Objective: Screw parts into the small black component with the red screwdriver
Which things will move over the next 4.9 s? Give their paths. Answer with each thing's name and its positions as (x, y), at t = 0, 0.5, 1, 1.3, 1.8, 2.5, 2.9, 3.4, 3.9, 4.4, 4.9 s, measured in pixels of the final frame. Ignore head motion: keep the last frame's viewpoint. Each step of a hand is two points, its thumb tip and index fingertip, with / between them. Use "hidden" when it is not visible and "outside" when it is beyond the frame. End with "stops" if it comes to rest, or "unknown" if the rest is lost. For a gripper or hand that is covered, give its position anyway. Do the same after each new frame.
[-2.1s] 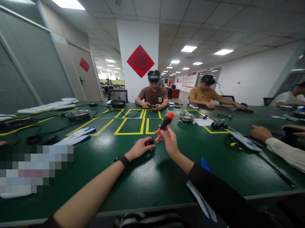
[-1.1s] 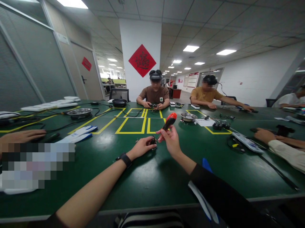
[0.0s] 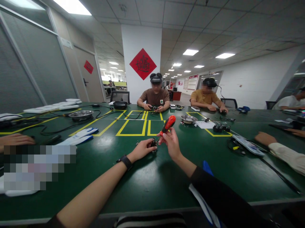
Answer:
red and black screwdriver: (167, 125) (169, 128) (166, 126) (168, 128) (168, 129) (180, 132) (170, 136) (163, 137) stops
left hand: (157, 148)/(155, 147) (157, 148)/(156, 146) (157, 148)/(156, 146) (157, 148)/(156, 146) (157, 148)/(156, 146) (154, 152)/(157, 141) (139, 137)/(138, 138) (138, 139)/(136, 140) (137, 137)/(135, 139) (137, 137)/(136, 137) (141, 138)/(139, 139)
right hand: (164, 133)/(165, 129) (161, 136)/(166, 130) (162, 134)/(163, 131) (160, 136)/(165, 132) (162, 135)/(161, 132) (171, 131)/(170, 129) (167, 133)/(165, 135) (162, 135)/(161, 136) (163, 135)/(162, 136) (162, 136)/(161, 136) (163, 136)/(163, 134)

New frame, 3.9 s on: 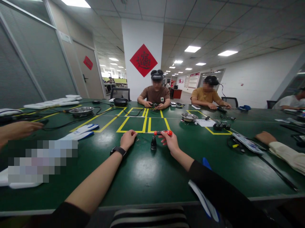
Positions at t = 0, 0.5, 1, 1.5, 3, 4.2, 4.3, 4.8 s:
red and black screwdriver: (161, 134) (160, 133) (162, 132) (161, 140) (161, 143) (161, 142) (161, 142) (157, 139)
small metal screw: hidden (137, 133) (141, 133) (151, 133) (154, 136) (153, 131) stops
left hand: (137, 134)/(136, 135) (137, 133)/(137, 134) (141, 134)/(140, 136) (149, 135)/(152, 134) (154, 140)/(154, 146) (157, 140)/(153, 136) (160, 146)/(155, 136) (156, 146)/(155, 139)
right hand: (163, 132)/(163, 133) (162, 132)/(162, 133) (163, 132)/(163, 131) (161, 143)/(165, 140) (157, 138)/(155, 139) (161, 134)/(160, 134) (163, 133)/(162, 133) (158, 139)/(157, 140)

